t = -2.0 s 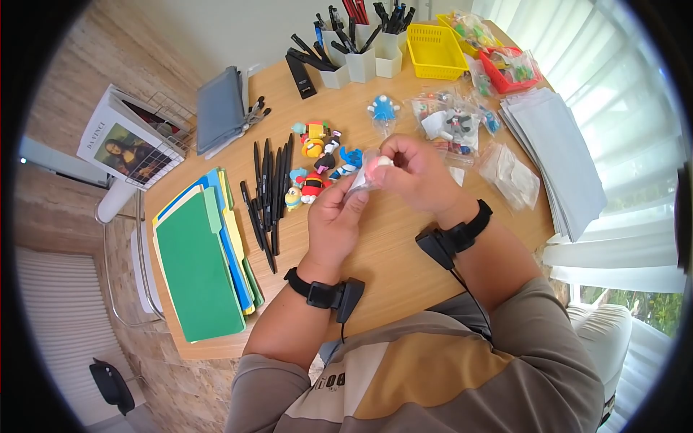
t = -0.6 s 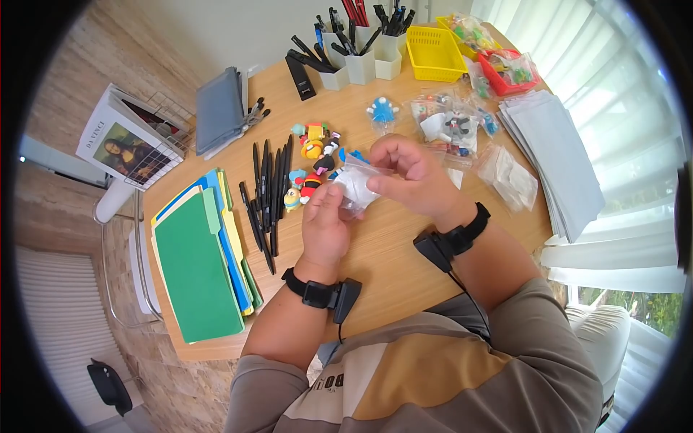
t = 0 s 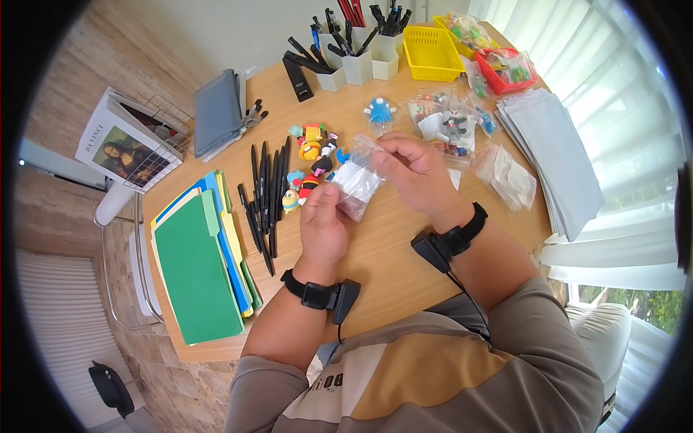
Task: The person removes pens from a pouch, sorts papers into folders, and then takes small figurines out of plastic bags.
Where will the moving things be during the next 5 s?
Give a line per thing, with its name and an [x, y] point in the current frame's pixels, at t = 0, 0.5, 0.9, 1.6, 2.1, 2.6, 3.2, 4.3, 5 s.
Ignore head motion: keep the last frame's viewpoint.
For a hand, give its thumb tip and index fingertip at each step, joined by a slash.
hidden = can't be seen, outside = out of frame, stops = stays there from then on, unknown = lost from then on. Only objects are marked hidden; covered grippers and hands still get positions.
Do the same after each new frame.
clear zip bag with white label: [358, 179] [372, 214] [371, 219] [363, 217] [365, 215] [367, 213] [364, 213] [366, 218] [361, 210]
left hand: [328, 184]/[346, 179] [357, 198]/[359, 190] [359, 196]/[359, 193] [343, 188]/[356, 185] [342, 186]/[355, 183] [348, 188]/[357, 186] [353, 193]/[357, 189] [356, 194]/[360, 189] [343, 190]/[349, 189]
right hand: [373, 157]/[374, 163] [367, 202]/[379, 195] [362, 204]/[366, 197] [360, 204]/[367, 200] [365, 183]/[364, 174] [367, 177]/[365, 165] [376, 183]/[366, 169] [365, 195]/[370, 190] [367, 179]/[373, 183]

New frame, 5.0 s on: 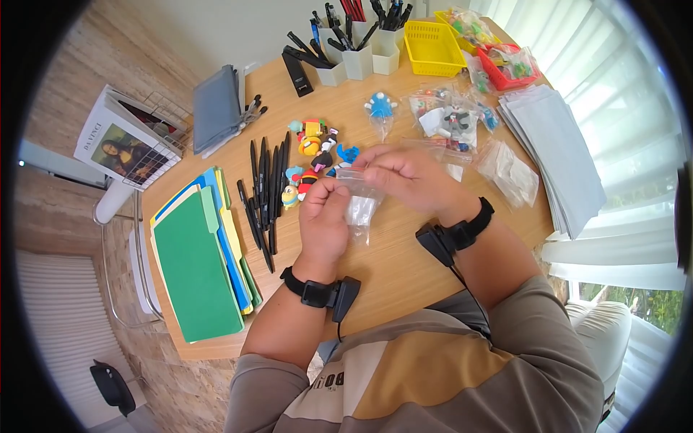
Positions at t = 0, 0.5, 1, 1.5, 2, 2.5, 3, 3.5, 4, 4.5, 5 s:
clear zip bag with white label: [362, 206] [367, 185] [374, 172] [370, 202] [370, 201] [374, 160] [509, 167] [494, 167] [501, 170] [509, 173] [509, 173]
clear zip bag with white label: hidden hidden hidden hidden hidden hidden [415, 172] [415, 172] [415, 172] [379, 169] [342, 166]
witch figurine with black hat and pumpkin: hidden hidden hidden hidden hidden hidden [415, 174] [415, 174] [415, 174] [380, 172] [343, 172]
left hand: [343, 186]/[349, 185] [355, 191]/[360, 182] [340, 184]/[349, 189] [344, 187]/[355, 175] [334, 187]/[341, 182] [338, 183]/[341, 178] [351, 188]/[352, 187] [350, 186]/[353, 189] [350, 185]/[353, 190] [351, 186]/[352, 187] [348, 188]/[344, 168]
right hand: [367, 174]/[374, 178] [370, 162]/[378, 165] [385, 140]/[389, 133] [368, 184]/[363, 159] [368, 177]/[363, 155] [393, 140]/[390, 130] [535, 147]/[531, 138] [486, 194]/[492, 156] [438, 188]/[454, 149] [393, 182]/[399, 152] [358, 160]/[357, 144]

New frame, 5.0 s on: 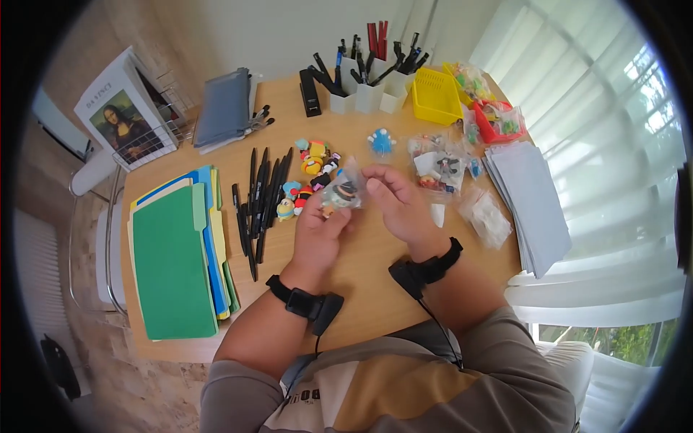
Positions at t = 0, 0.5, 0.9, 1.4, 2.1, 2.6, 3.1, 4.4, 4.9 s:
clear zip bag with white label: [342, 189] [342, 186] [344, 189] [351, 195] [349, 204] [349, 206] [349, 207] [349, 197] [360, 229]
witch figurine with black hat and pumpkin: [342, 195] [334, 193] [335, 195] [345, 197] [346, 206] [345, 208] [347, 209] [375, 181] [407, 159]
left hand: [349, 209]/[348, 191] [336, 203]/[341, 186] [332, 204]/[338, 188] [340, 208]/[347, 195] [324, 199]/[342, 197] [324, 198]/[342, 197] [328, 199]/[344, 201] [317, 193]/[339, 193] [338, 214]/[347, 212]
right hand: [365, 186]/[364, 171] [374, 187]/[369, 182] [375, 185]/[360, 179] [371, 189]/[357, 187] [359, 216]/[350, 196] [357, 220]/[347, 195] [357, 223]/[346, 196] [377, 196]/[379, 168] [419, 161]/[414, 142]

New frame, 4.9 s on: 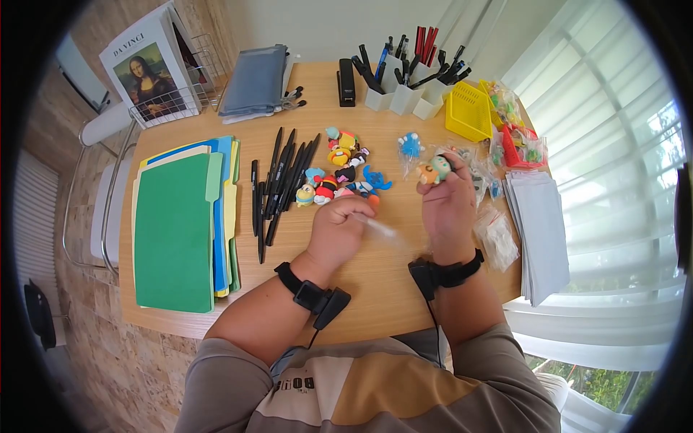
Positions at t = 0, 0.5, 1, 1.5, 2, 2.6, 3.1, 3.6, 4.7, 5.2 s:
clear zip bag with white label: [378, 228] [382, 250] [363, 266] [364, 265] [364, 266] [364, 266] [363, 269] [366, 262] [367, 262] [372, 238]
witch figurine with black hat and pumpkin: [436, 169] [395, 193] [392, 193] [389, 195] [386, 196] [389, 194] [387, 198] [392, 194] [362, 178] [362, 168]
left hand: [362, 210]/[371, 210] [367, 217]/[373, 224] [373, 214]/[369, 218] [376, 215]/[371, 220] [376, 212]/[375, 222] [373, 214]/[376, 220] [370, 217]/[377, 217] [371, 214]/[378, 206] [370, 215]/[378, 209] [357, 195]/[360, 197]
right hand: [452, 174]/[450, 154] [411, 190]/[405, 164] [406, 191]/[403, 165] [399, 187]/[393, 174] [394, 191]/[392, 176] [399, 202]/[400, 170] [395, 206]/[394, 176] [399, 205]/[392, 179] [394, 189]/[403, 164] [374, 234]/[372, 202]

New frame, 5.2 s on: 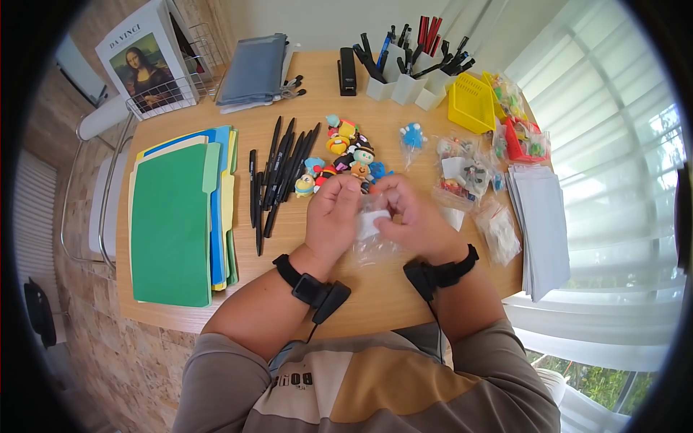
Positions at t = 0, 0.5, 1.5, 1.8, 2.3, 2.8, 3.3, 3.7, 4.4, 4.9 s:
clear zip bag with white label: [374, 229] [381, 207] [394, 199] [401, 194] [390, 205] [388, 202] [382, 213] [385, 206] stops
left hand: [358, 186]/[361, 187] [362, 187]/[370, 192] [382, 209]/[375, 215] [376, 206]/[372, 213] [365, 216]/[362, 219] [360, 194]/[362, 205] [353, 191]/[362, 197] [350, 184]/[360, 191] [354, 184]/[369, 186] [343, 179]/[363, 194]
right hand: [375, 226]/[373, 193] [391, 188]/[388, 186] [410, 176]/[411, 180] [423, 169]/[421, 173] [406, 182]/[409, 170] [422, 169]/[416, 171] [400, 179]/[395, 184] [419, 168]/[413, 171] [412, 170]/[406, 179] [406, 177]/[401, 184]

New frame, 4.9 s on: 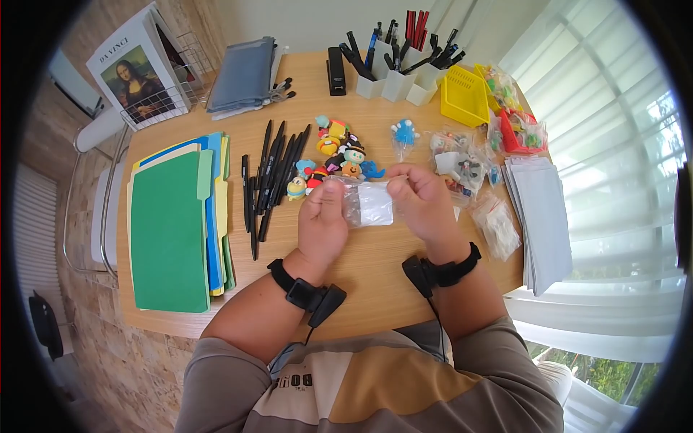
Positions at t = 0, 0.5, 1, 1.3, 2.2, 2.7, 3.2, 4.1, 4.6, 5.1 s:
clear zip bag with white label: [370, 204] [377, 189] [501, 227] [496, 224] stops
clear bag with red and black figurine: [457, 214] [457, 214] [457, 214] [457, 214] [441, 220] [363, 184] [359, 193] [365, 204] [365, 204] [370, 189]
left hand: [332, 180]/[353, 194] [330, 177]/[347, 186] [341, 179]/[346, 203] [342, 181]/[353, 198] [351, 184]/[362, 199] [355, 191]/[356, 174] [376, 202]/[368, 180] [379, 220]/[376, 198] [371, 216]/[368, 193] [362, 206]/[353, 181]
right hand: [395, 175]/[391, 183] [413, 171]/[412, 188] [534, 235]/[529, 238] [509, 236]/[526, 221] [441, 239]/[457, 219] [370, 207]/[377, 179] [379, 201]/[379, 192] [376, 218]/[377, 194] [379, 212]/[383, 201] [384, 186]/[390, 187]

